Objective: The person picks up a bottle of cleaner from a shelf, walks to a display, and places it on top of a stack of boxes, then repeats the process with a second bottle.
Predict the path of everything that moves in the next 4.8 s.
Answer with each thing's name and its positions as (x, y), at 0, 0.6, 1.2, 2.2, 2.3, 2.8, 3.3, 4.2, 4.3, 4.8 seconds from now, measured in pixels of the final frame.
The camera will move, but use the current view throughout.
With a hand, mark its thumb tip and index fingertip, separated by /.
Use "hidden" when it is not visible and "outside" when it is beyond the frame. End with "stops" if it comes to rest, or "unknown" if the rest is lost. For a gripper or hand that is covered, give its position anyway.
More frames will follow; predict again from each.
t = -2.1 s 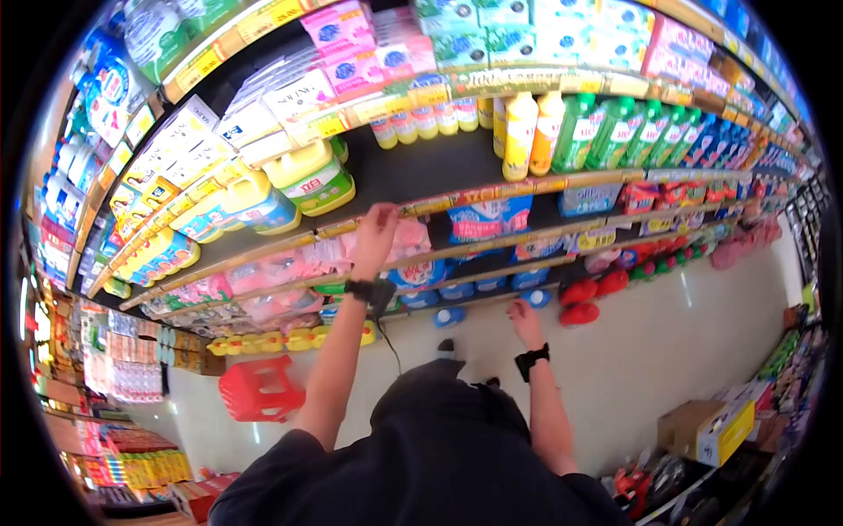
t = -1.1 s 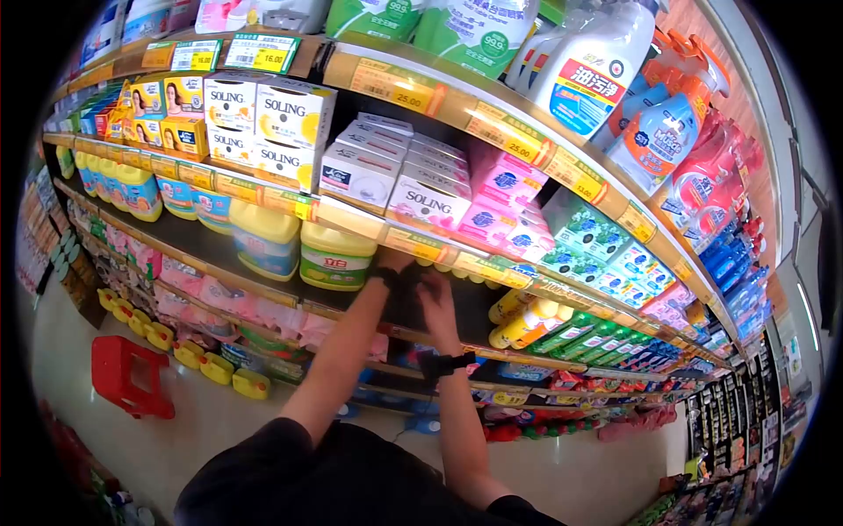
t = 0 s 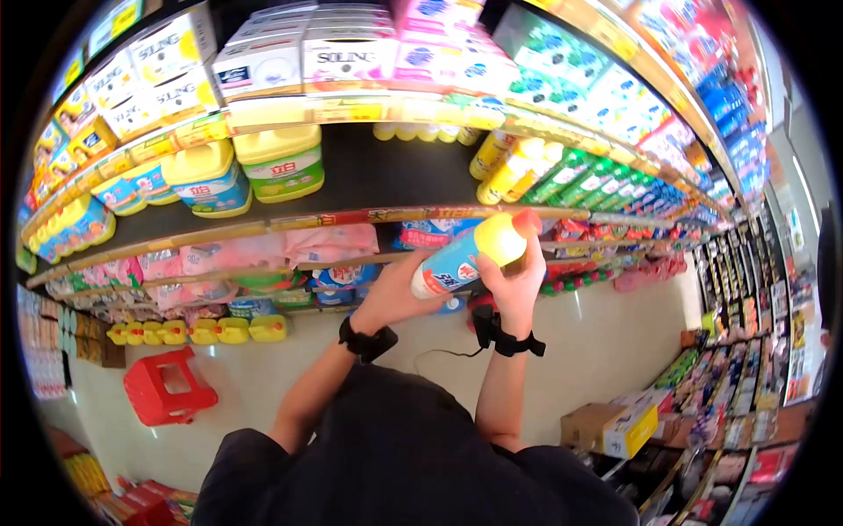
yellow cleaner bottle with red cap and blue label: (468, 258) (455, 339) (422, 397) (151, 484) (137, 472) (78, 427) hidden hidden hidden hidden
left hand: (449, 299)/(441, 254) (446, 401)/(422, 357) (420, 454)/(394, 434) (180, 512)/(180, 503) (161, 500)/(162, 492) (91, 451)/(101, 452) unknown
right hand: (475, 256)/(503, 219) (484, 312)/(487, 278) (448, 371)/(454, 334) (115, 466)/(113, 449) (104, 450)/(102, 434) unknown

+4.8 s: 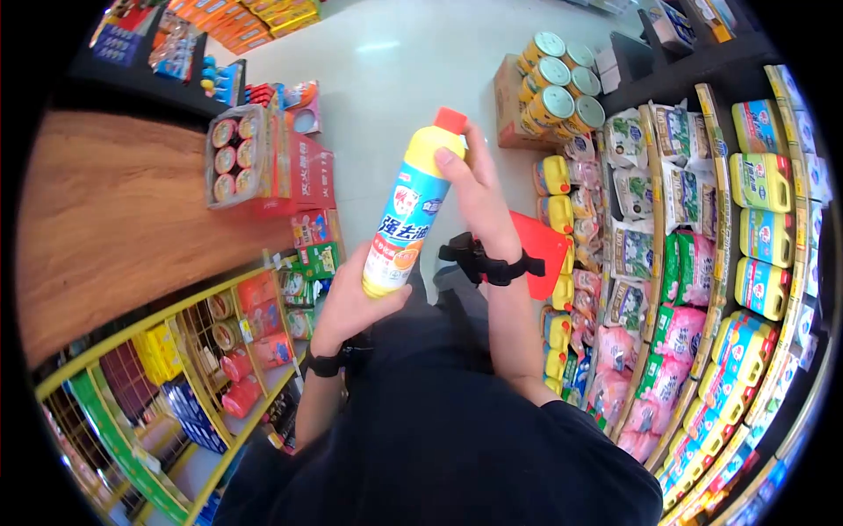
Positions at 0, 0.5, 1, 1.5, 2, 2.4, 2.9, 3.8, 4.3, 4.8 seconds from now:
yellow cleaner bottle with red cap and blue label: (411, 206) (364, 146) (412, 129) (363, 34) outside outside outside outside hidden hidden
left hand: (409, 290)/(391, 250) (340, 213)/(339, 177) (398, 204)/(381, 168) (346, 95)/(339, 75) (330, 22)/(323, 18) outside outside outside outside outside
right hand: (435, 151)/(439, 124) (392, 105)/(403, 93) (445, 87)/(444, 73) (375, 7)/outside outside outside outside outside unknown

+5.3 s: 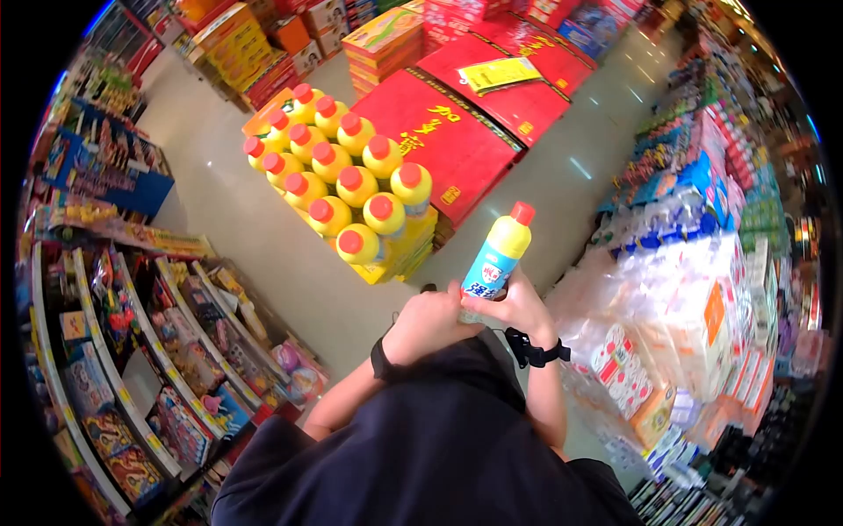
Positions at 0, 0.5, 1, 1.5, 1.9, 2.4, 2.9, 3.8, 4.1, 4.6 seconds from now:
yellow cleaner bottle with red cap and blue label: (497, 260) (486, 201) (454, 174) (443, 179) (433, 186) (438, 173) (458, 199) hidden hidden hidden
left hand: (480, 328)/(457, 300) (482, 246)/(458, 247) (487, 205)/(471, 221) (472, 190)/(461, 201) (489, 196)/(474, 203) (467, 267)/(449, 271) (411, 434)/(402, 431) (379, 503)/(387, 497) (416, 486)/(427, 479) (397, 507)/(403, 502)
right hand: (466, 305)/(479, 263) (474, 234)/(475, 210) (454, 179)/(445, 155) (448, 187)/(438, 165) (447, 189)/(436, 166) (448, 197)/(438, 174) (449, 246)/(450, 220) (327, 387)/(327, 384) (301, 431)/(302, 427) (296, 448)/(299, 445)

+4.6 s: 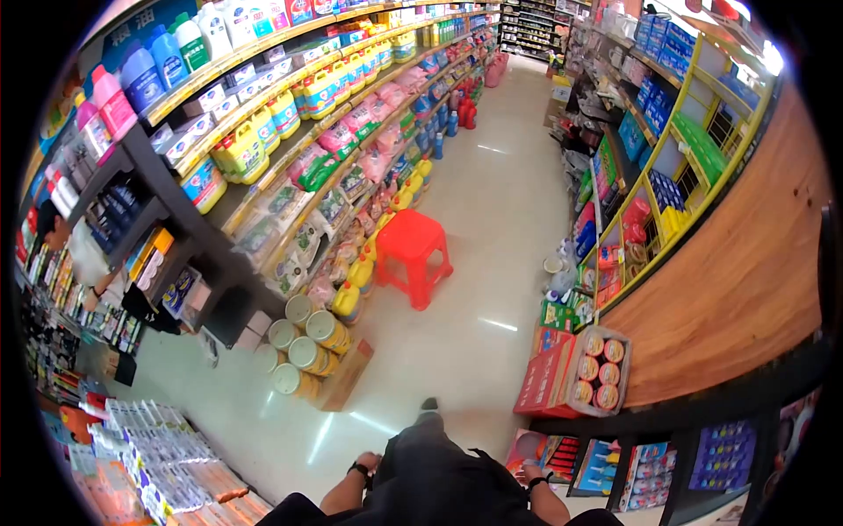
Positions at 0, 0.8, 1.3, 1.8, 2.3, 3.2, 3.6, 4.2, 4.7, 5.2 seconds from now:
left hand: (382, 459)/(379, 465) (406, 353)/(401, 364) (434, 287)/(430, 299) (431, 229)/(430, 239) (446, 198)/(441, 205) (462, 167)/(461, 173) (456, 135)/(457, 142) (458, 127)/(456, 132) (463, 100)/(462, 106) (441, 55)/(439, 57)
right hand: (520, 464)/(517, 465) (531, 362)/(530, 368) (537, 261)/(536, 266) (545, 277)/(546, 279) (538, 246)/(537, 250) (519, 151)/(519, 155) (542, 166)/(544, 167) (529, 131)/(529, 135) (501, 106)/(501, 108) (467, 67)/(466, 69)

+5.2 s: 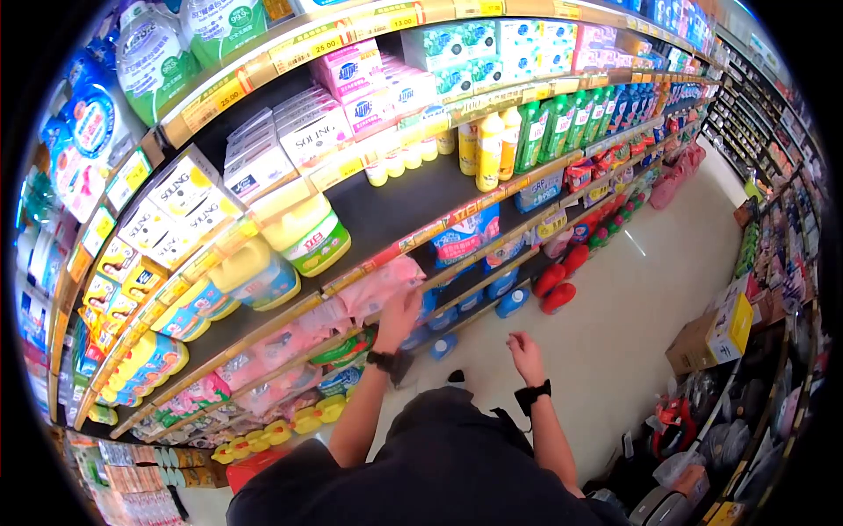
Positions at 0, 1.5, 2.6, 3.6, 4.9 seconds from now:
yellow cleaner bottle with red cap and blue label: (375, 171) hidden (411, 239) (321, 483) outside
left hand: (418, 296)/(415, 293) (375, 179)/(363, 173) (464, 199)/(434, 180) outside/(254, 502) outside
right hand: (511, 338)/(510, 335) (422, 178)/(419, 173) (430, 251)/(418, 224) (389, 472)/(328, 448) outside

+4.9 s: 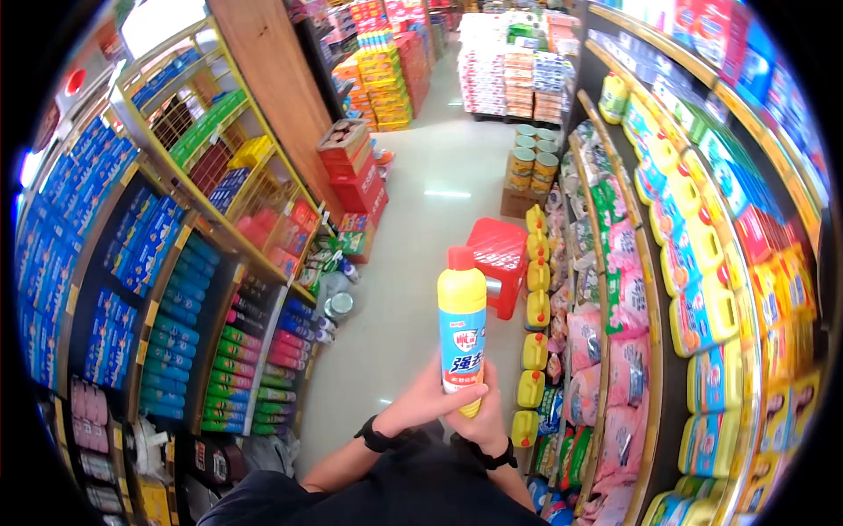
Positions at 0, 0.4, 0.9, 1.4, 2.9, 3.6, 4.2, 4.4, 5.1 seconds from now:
yellow cleaner bottle with red cap and blue label: (462, 331) (398, 265) (343, 183) (362, 147) (401, 72) (423, 51) (433, 39) (430, 34) (422, 29)
left hand: (483, 390)/(474, 346) (415, 299)/(410, 277) (350, 198)/(347, 188) (364, 156)/(364, 154) (395, 73)/(391, 81) (422, 53)/(420, 58) (428, 42)/(428, 47) (425, 38)/(426, 42) (423, 31)/(423, 34)
right hand: (440, 407)/(470, 354) (385, 333)/(406, 280) (354, 227)/(352, 198) (362, 142)/(360, 147) (394, 73)/(403, 75) (417, 49)/(424, 50) (428, 38)/(435, 38) (424, 33)/(431, 33) (419, 27)/(420, 27)

